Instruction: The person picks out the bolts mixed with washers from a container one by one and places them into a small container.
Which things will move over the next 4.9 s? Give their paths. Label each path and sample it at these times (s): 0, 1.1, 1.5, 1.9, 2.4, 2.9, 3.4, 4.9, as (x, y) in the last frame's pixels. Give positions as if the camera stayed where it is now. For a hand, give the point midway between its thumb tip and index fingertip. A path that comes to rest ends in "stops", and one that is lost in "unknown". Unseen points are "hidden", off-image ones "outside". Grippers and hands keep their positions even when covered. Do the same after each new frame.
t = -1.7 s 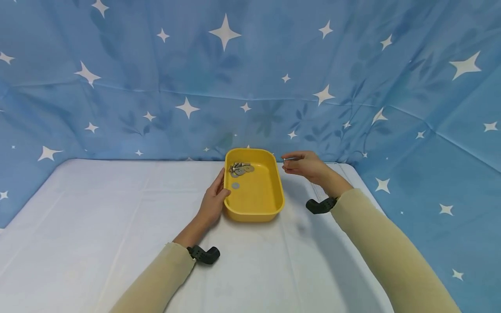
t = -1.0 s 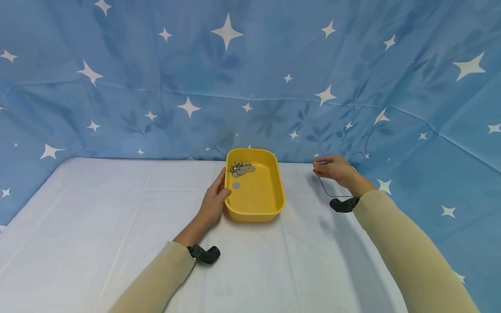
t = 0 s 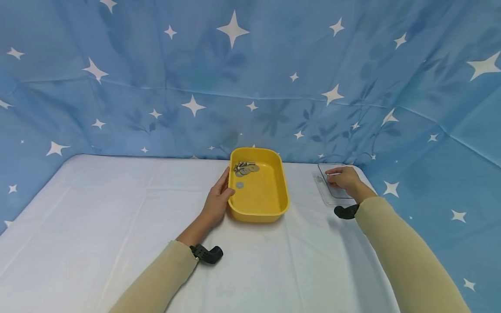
right hand: (331, 177) (333, 175) (323, 160) (302, 154) (278, 156) (257, 161) (251, 165) (243, 170)

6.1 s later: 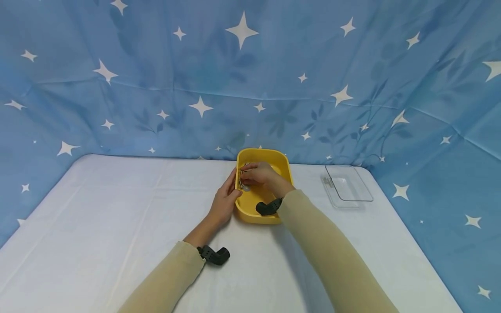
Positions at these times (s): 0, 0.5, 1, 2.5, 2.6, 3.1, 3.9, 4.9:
metal bolt: (245, 170) (260, 166) (289, 161) (338, 179) (337, 179) (337, 179) (334, 180) hidden
right hand: (243, 173) (257, 169) (286, 163) (340, 178) (338, 179) (339, 179) (341, 177) (306, 162)

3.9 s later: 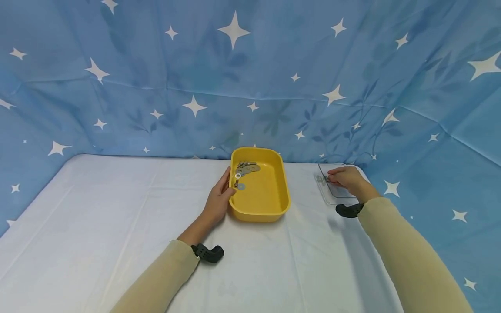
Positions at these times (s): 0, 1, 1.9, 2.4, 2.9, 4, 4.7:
metal bolt: (236, 183) (236, 183) (236, 183) (236, 183) (235, 181) (248, 177) (287, 170)
right hand: (334, 176) (299, 160) (250, 178) (243, 180) (239, 180) (250, 176) (291, 166)

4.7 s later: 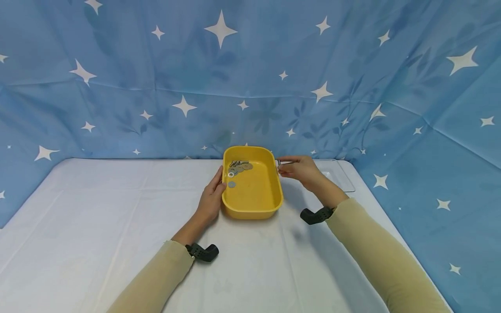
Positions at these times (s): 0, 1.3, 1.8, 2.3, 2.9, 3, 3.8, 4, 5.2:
metal bolt: (279, 167) (324, 173) (322, 176) (322, 176) (321, 177) (321, 177) hidden hidden hidden
right hand: (282, 163) (330, 171) (328, 174) (329, 174) (327, 164) (321, 159) (263, 152) (253, 153) (236, 159)

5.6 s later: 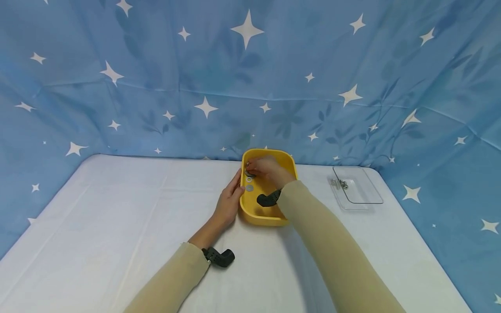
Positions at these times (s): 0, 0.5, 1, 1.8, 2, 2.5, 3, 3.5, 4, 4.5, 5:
metal bolt: hidden (250, 164) (264, 158) (317, 161) (332, 164) (354, 175) (349, 184) (349, 184) (347, 183) hidden hidden
right hand: (250, 165) (249, 165) (261, 160) (311, 162) (326, 165) (349, 176) (349, 186) (348, 187) (352, 184) (332, 157) (291, 151)

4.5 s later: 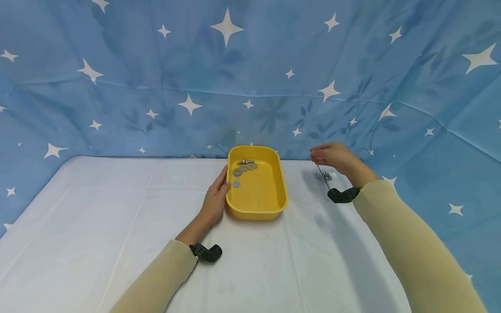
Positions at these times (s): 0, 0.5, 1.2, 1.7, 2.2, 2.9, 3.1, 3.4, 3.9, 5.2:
metal bolt: (247, 162) (247, 162) (247, 162) (237, 163) (233, 167) (234, 165) (235, 163) (234, 162) (237, 161) (263, 154)
right hand: (315, 152) (275, 147) (251, 157) (246, 158) (239, 163) (240, 164) (242, 163) (238, 162) (236, 164) (261, 156)

